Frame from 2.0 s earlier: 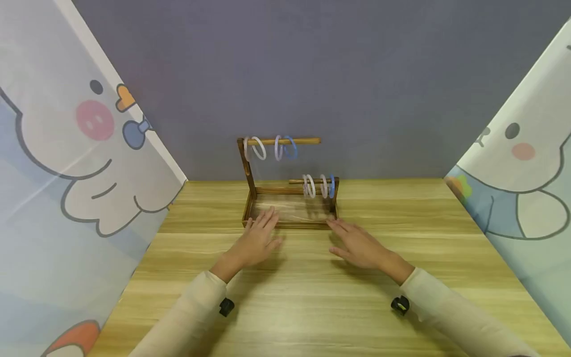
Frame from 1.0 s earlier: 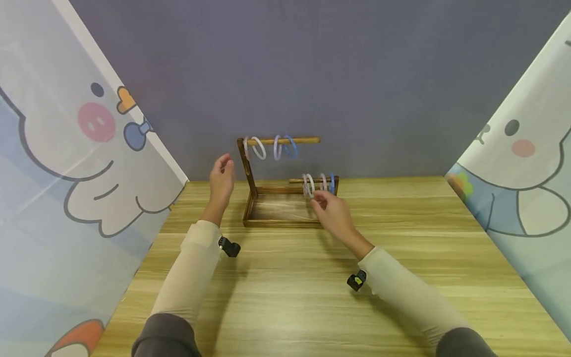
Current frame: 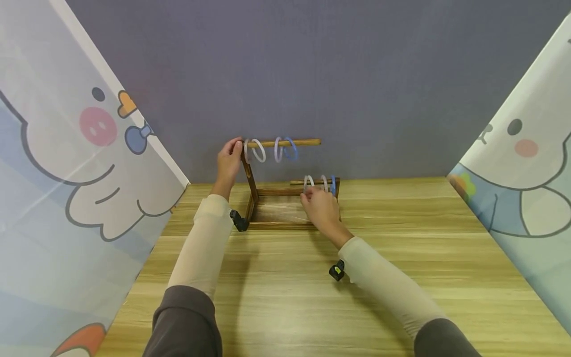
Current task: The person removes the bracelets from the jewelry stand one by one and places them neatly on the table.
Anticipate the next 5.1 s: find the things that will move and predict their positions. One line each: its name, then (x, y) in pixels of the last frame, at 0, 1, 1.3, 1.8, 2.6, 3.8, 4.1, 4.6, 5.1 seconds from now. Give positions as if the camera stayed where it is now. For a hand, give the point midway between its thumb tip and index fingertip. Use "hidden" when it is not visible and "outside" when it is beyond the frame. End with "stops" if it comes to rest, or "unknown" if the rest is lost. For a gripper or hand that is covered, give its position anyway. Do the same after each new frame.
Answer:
translucent gray bracelet: (306, 186) (304, 185) (301, 185) (295, 185) (286, 187) (290, 217) (287, 227) (288, 248) (291, 252)
right hand: (302, 196) (301, 193) (297, 193) (290, 192) (281, 196) (287, 230) (284, 243) (285, 259) (288, 268)

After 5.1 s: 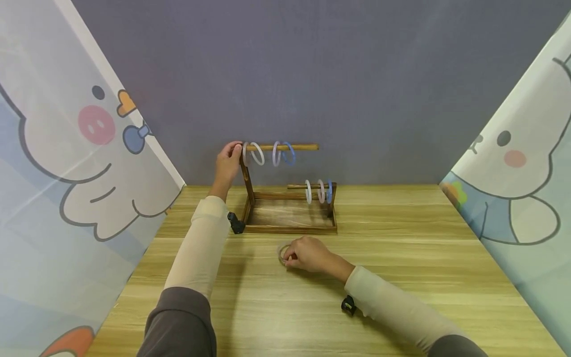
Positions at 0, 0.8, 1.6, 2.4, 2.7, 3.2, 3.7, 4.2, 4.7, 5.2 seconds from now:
right hand: (283, 271) (286, 275) (288, 275) (288, 274) (286, 265) (284, 239) (289, 224) (293, 209) (303, 200) (310, 195)

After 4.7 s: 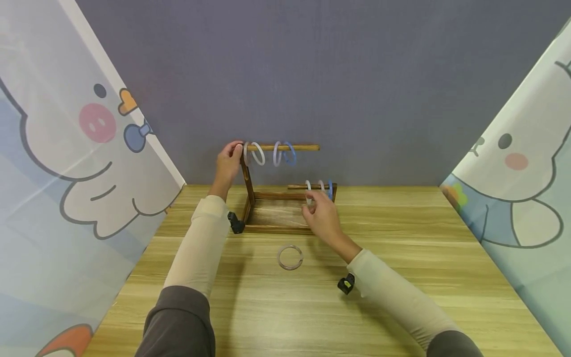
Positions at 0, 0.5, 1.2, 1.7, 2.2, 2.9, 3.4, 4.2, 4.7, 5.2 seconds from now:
white bracelet: (310, 191) (309, 192) (309, 192) (309, 192) (309, 192) (304, 190) (299, 191) (289, 194) (284, 196) (285, 200)
right hand: (304, 200) (310, 195) (309, 197) (308, 196) (309, 197) (304, 196) (298, 197) (287, 200) (282, 203) (284, 207)

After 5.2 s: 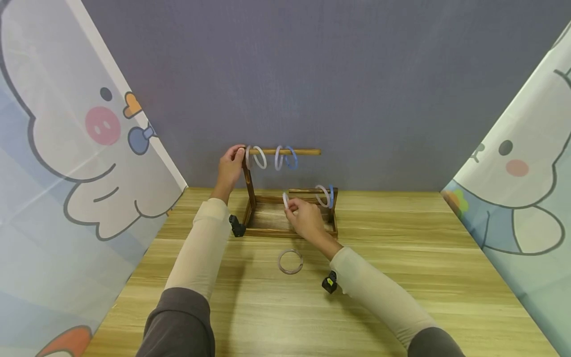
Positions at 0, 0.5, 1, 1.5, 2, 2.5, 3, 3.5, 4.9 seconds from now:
white bracelet: (286, 203) (293, 211) (298, 218) (304, 229) (309, 238) (318, 247) (324, 252) stops
right hand: (285, 210) (288, 219) (295, 227) (302, 237) (308, 248) (315, 259) (321, 265) (323, 267) (320, 219)

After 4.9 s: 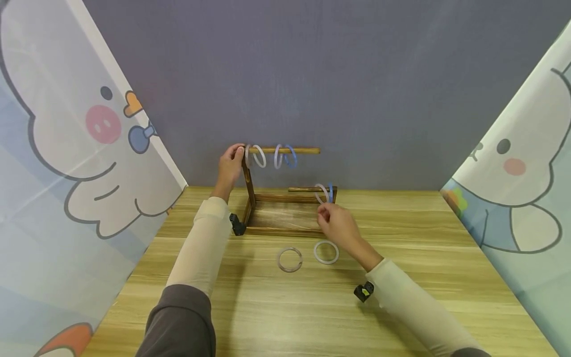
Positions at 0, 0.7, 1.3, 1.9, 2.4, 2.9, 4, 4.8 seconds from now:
right hand: (319, 218) (320, 209) (323, 201) (325, 196) (326, 196) (323, 199) (319, 200) (316, 200)

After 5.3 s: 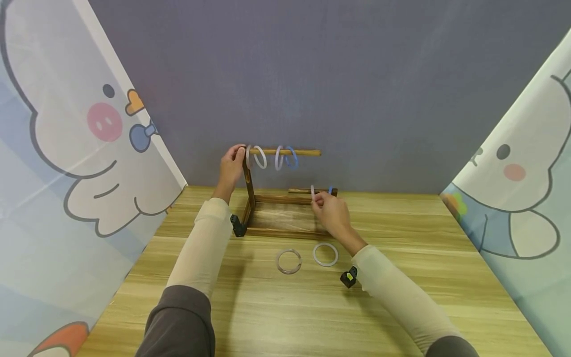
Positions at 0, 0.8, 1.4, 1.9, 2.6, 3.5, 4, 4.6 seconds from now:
pale pink bracelet: (313, 195) (308, 197) (305, 195) (299, 193) (291, 194) (291, 208) (303, 222) (322, 239)
right hand: (313, 203) (308, 204) (305, 203) (298, 200) (291, 201) (295, 214) (304, 228) (321, 247)

